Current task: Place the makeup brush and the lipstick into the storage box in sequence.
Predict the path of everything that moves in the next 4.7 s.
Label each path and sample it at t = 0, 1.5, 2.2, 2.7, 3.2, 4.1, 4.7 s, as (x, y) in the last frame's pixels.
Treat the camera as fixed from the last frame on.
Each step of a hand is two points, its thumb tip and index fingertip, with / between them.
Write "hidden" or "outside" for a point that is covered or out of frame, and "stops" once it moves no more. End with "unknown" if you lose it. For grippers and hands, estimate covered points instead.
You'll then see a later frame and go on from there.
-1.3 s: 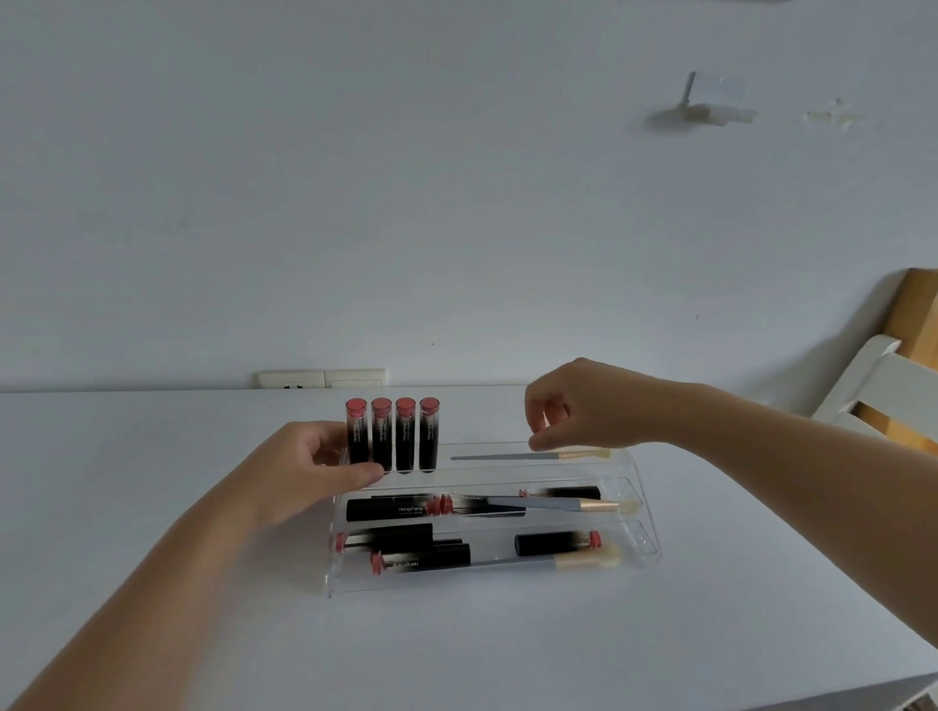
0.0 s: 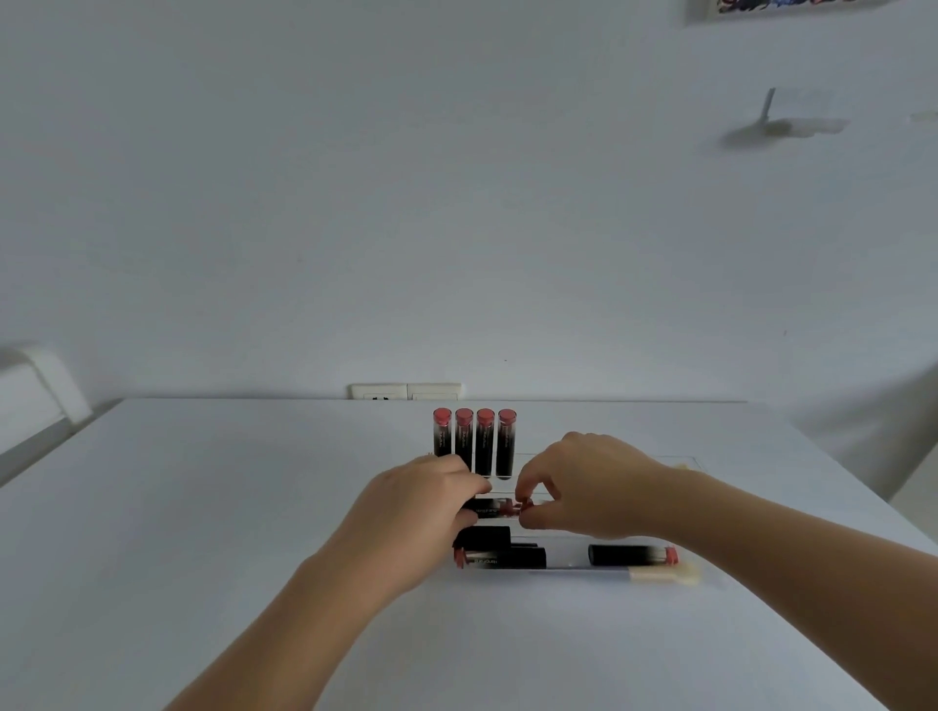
black lipstick with coral cap: (478, 510) (444, 479) stops
black lipstick with coral cap: (492, 501) (485, 514) (490, 504) (499, 495) (481, 491) (470, 489) (464, 487)
left hand: (477, 498)/(494, 476) (442, 499)/(444, 470) stops
right hand: (510, 506)/(511, 489) (514, 506)/(522, 507) (518, 496)/(533, 504) (509, 464)/(498, 466) (481, 479)/(474, 467) (467, 493)/(476, 481) (452, 492)/(469, 475)

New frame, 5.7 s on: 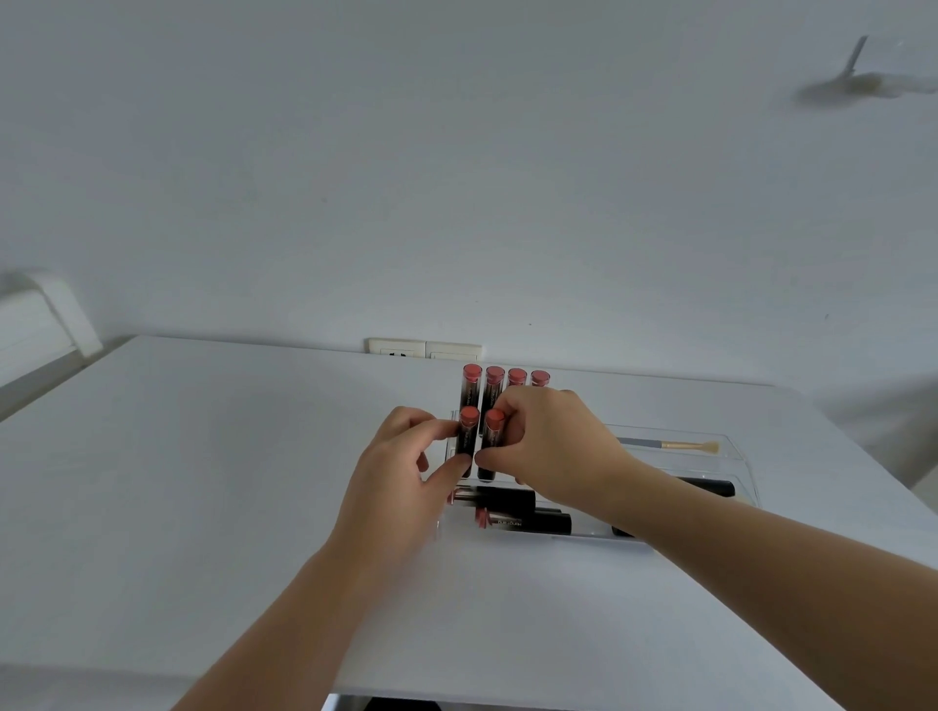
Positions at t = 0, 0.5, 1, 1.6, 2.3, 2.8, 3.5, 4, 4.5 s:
right hand: (482, 451)/(500, 437) (480, 452)/(500, 438) (481, 454)/(499, 438) (558, 449)/(566, 442) (484, 447)/(498, 443) (479, 445)/(496, 450) stops

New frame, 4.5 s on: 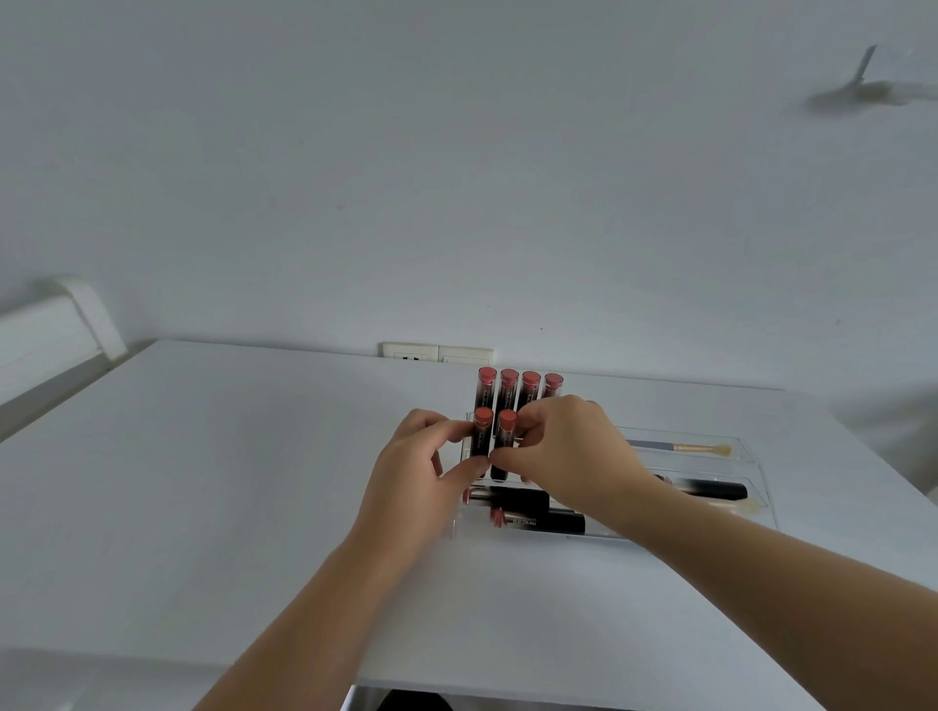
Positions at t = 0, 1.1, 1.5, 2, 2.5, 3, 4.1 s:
black lipstick with coral cap: (627, 483) (627, 483) (627, 483) (636, 484) (655, 464) (579, 457) (540, 448)
left hand: (482, 458)/(476, 427) (489, 466)/(456, 408) (492, 468)/(462, 412) stops
right hand: (494, 450)/(509, 453) (631, 476)/(636, 476) (591, 473)/(577, 455) (585, 480)/(563, 472) (616, 456)/(606, 446) (550, 438)/(551, 431) (533, 449)/(516, 415)

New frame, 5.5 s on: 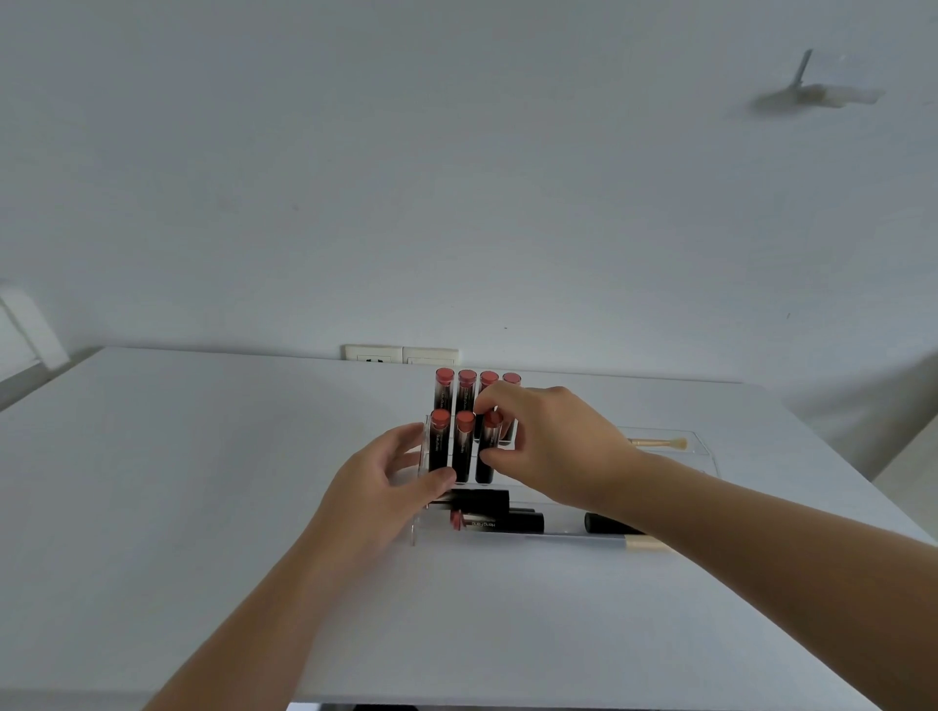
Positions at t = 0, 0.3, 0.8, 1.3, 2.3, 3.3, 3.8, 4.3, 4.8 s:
black lipstick with coral cap: hidden hidden hidden hidden hidden (668, 468) (605, 458) (536, 457) (535, 453)
right hand: (488, 444)/(473, 409) (486, 443)/(473, 412) (481, 444)/(471, 409) (483, 444)/(469, 408) (553, 428)/(552, 413) (639, 472)/(629, 457) (608, 450)/(591, 437) (529, 441)/(520, 425) (542, 433)/(525, 421)

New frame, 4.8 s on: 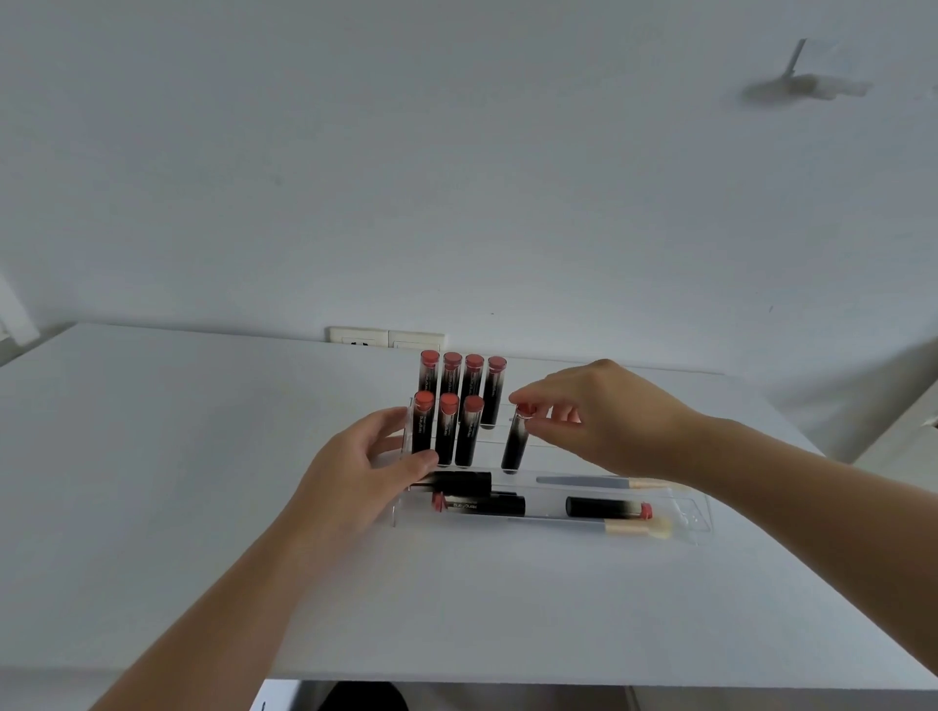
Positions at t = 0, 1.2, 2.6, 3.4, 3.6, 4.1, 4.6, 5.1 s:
black lipstick with coral cap: (517, 437) (497, 433) stops
black lipstick with coral cap: (481, 504) (481, 504) (481, 504) (481, 504) (479, 502) (482, 507) (494, 498) (517, 474)
left hand: (433, 453)/(411, 403) (431, 453)/(412, 403) (432, 453)/(411, 403) (413, 499)/(423, 468) (420, 495)/(433, 463) (405, 505)/(419, 479) (412, 487)/(409, 489) (407, 474)/(411, 479)
right hand: (524, 417)/(508, 405) (496, 408)/(499, 416) (513, 392)/(511, 378) (503, 504)/(500, 484) (501, 509)/(501, 494) (508, 528)/(511, 505) (519, 521)/(522, 506) (538, 502)/(544, 484)

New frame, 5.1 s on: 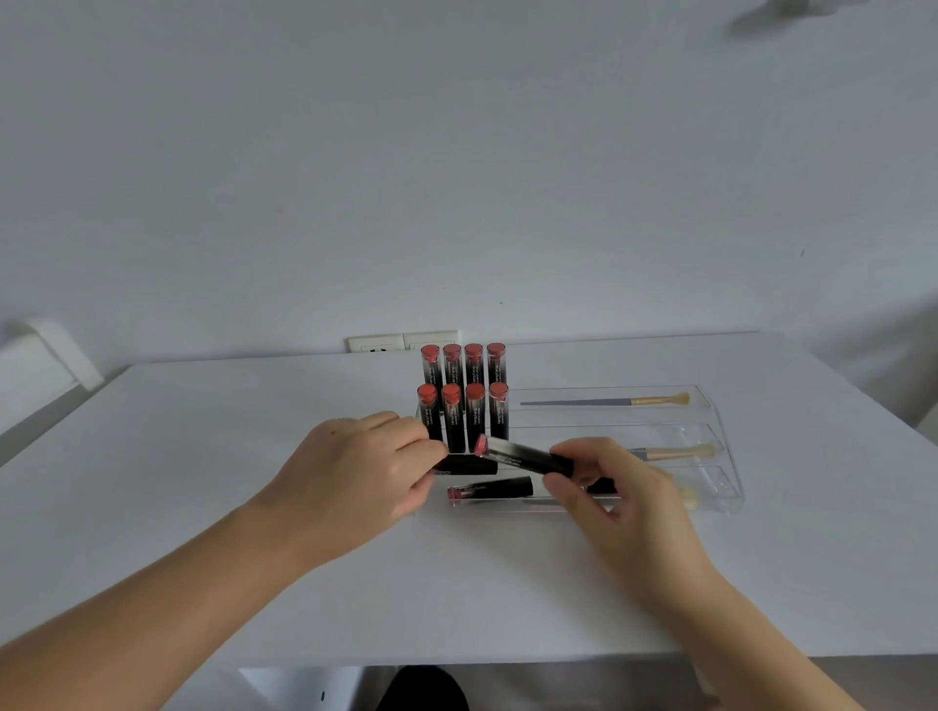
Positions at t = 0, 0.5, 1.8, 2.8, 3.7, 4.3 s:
black lipstick with coral cap: (457, 465) (414, 456) (426, 464) stops
black lipstick with coral cap: (525, 457) (539, 448) (567, 449) (450, 450) (471, 448) (460, 452)
left hand: (417, 468)/(422, 472) (398, 445)/(409, 413) (429, 472)/(432, 430) (433, 475)/(422, 427) stops
right hand: (550, 483)/(550, 464) (560, 480)/(581, 468) (561, 474)/(559, 447) (447, 464)/(439, 453) (475, 461)/(481, 465) (455, 465)/(460, 459)

